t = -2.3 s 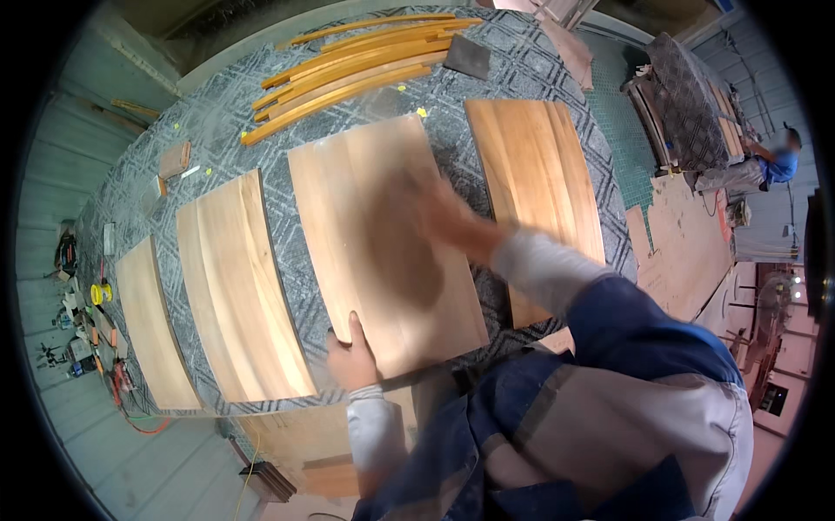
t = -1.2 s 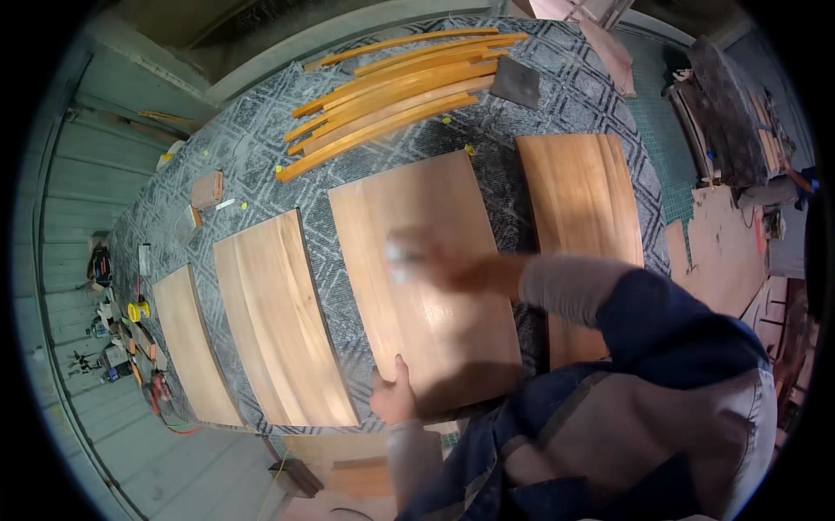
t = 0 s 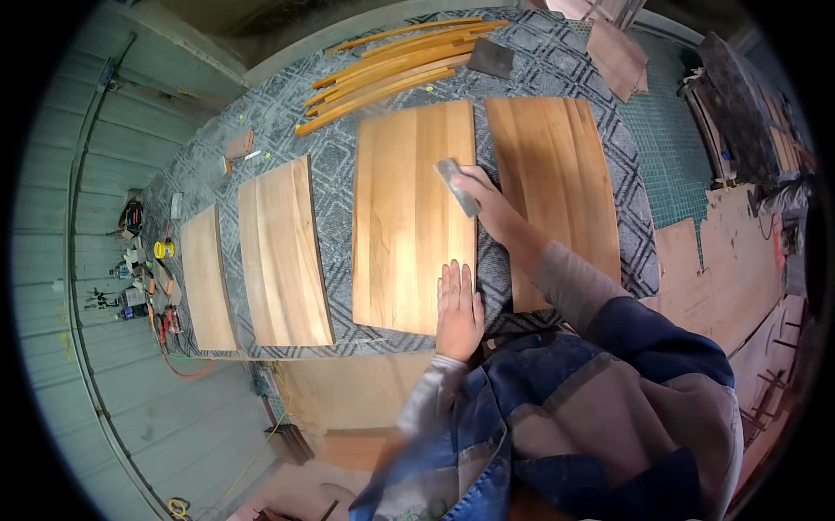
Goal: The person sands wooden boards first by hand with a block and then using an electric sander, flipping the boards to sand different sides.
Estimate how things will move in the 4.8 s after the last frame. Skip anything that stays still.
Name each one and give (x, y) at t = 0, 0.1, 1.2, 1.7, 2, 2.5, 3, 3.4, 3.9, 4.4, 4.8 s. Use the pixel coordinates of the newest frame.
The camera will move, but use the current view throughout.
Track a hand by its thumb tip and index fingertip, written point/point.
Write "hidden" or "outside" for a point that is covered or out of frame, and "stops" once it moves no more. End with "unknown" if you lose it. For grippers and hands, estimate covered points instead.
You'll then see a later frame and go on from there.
wooden board with dark streaks: (283, 255) (283, 255) (281, 258) (279, 271) (291, 268) (312, 260) stops
plain pale wooden board: (206, 280) (206, 280) (206, 280) (206, 280) (206, 280) (221, 275) (184, 298) (232, 284) (244, 277) (255, 271) (255, 271)
gray and orange sanding block: (458, 186) (456, 189) (326, 281) (327, 253) (320, 266) (253, 285) (222, 300) (247, 275) (248, 289) (204, 300) (189, 288)
left hand: (480, 301)/(465, 270) (483, 298)/(468, 269) (259, 287)/(259, 300) (318, 303)/(315, 307) (276, 317)/(263, 322) (210, 308)/(205, 313) (173, 320)/(173, 328) (227, 346)/(215, 322) (247, 353)/(227, 326) (184, 343)/(175, 338) (189, 337)/(194, 332)
right hand: (462, 181)/(456, 173) (452, 189)/(454, 177) (307, 287)/(326, 269) (309, 243)/(319, 237) (305, 262)/(328, 245) (241, 293)/(255, 283) (212, 294)/(226, 293) (230, 272)/(240, 264) (232, 292)/(255, 277) (198, 313)/(200, 286) (174, 334)/(170, 307)

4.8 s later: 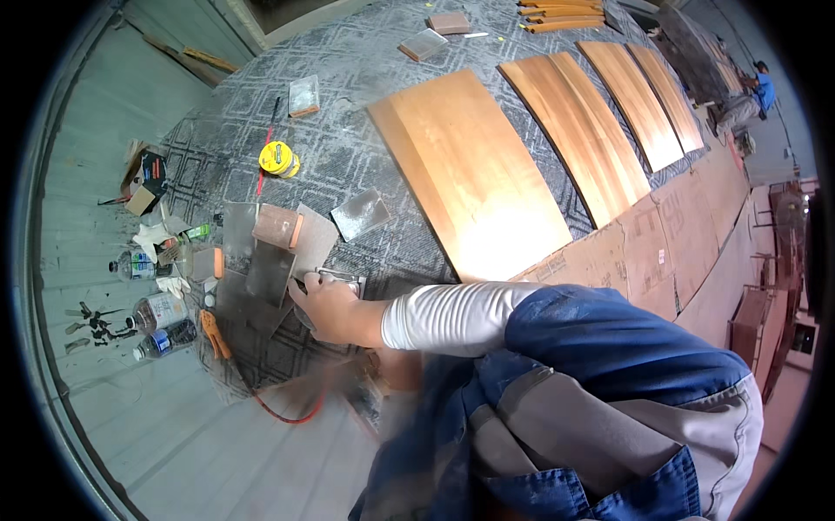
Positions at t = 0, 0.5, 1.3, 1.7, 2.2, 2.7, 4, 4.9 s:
red and black electric sander: (326, 289) (432, 297) (469, 210) (376, 91) (393, 121) (438, 142) (494, 110) (481, 91)
left hand: (389, 304)/(383, 297) (427, 308)/(406, 282) (482, 235)/(464, 184) (412, 124)/(391, 102) (415, 141)/(386, 105) (452, 162)/(424, 115) (497, 133)/(478, 95) (485, 133)/(465, 95)
right hand: (314, 331)/(297, 276) (435, 321)/(432, 261) (465, 231)/(477, 174) (382, 119)/(395, 84) (390, 129)/(400, 90) (427, 145)/(438, 97) (485, 114)/(495, 80) (480, 118)/(493, 82)

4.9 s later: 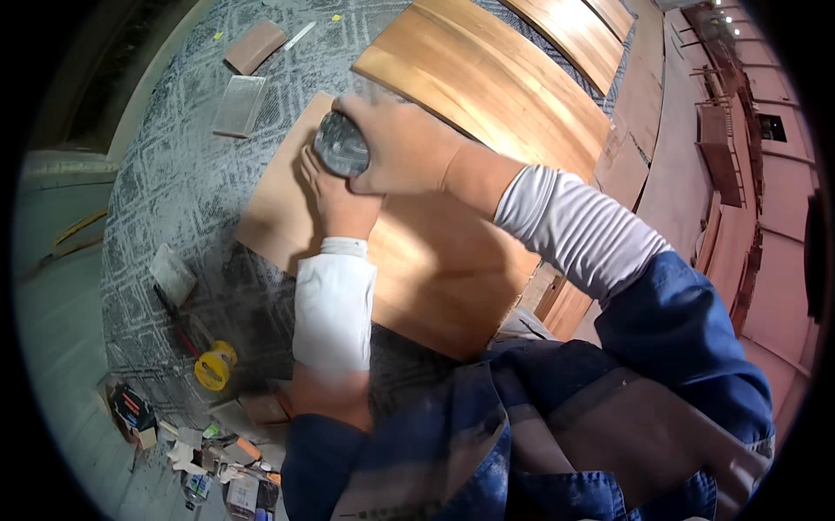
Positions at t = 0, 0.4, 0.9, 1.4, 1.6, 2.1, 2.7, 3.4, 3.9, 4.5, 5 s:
red and black electric sander: (342, 143) (348, 238) (305, 280) (460, 323) (335, 201) (467, 251) (541, 250) (413, 225) (448, 337) (463, 327) (542, 278)
left hand: (379, 182)/(323, 150) (379, 241)/(322, 216) (362, 284)/(292, 266) (474, 318)/(424, 293) (385, 234)/(315, 203) (483, 253)/(430, 222) (541, 258)/(519, 220) (456, 241)/(402, 208) (482, 308)/(444, 305) (488, 311)/(439, 291) (545, 283)/(518, 252)
right hand: (366, 196)/(349, 126) (367, 277)/(339, 202) (332, 317)/(295, 258) (466, 351)/(446, 293) (371, 253)/(347, 185) (482, 284)/(472, 217) (546, 277)/(539, 214) (453, 264)/(437, 204) (470, 363)/(446, 324) (490, 346)/(469, 298) (544, 307)/(539, 254)

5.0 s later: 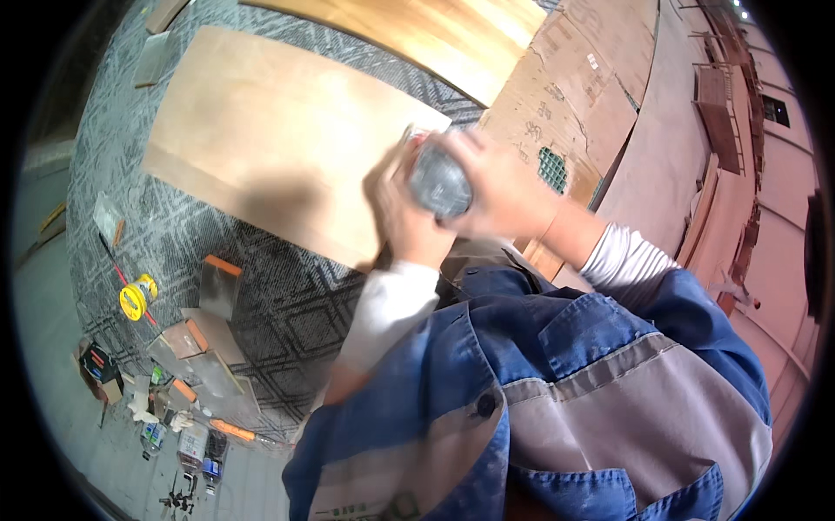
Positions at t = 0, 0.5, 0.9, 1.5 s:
red and black electric sander: (440, 180) (470, 156) (384, 224) (366, 264)
left hand: (456, 192)/(405, 149) (480, 181)/(432, 130) (387, 268)/(337, 243) (301, 282)/(274, 267)
right hand: (443, 218)/(421, 142) (478, 197)/(452, 122) (413, 258)/(374, 196) (395, 297)/(352, 238)

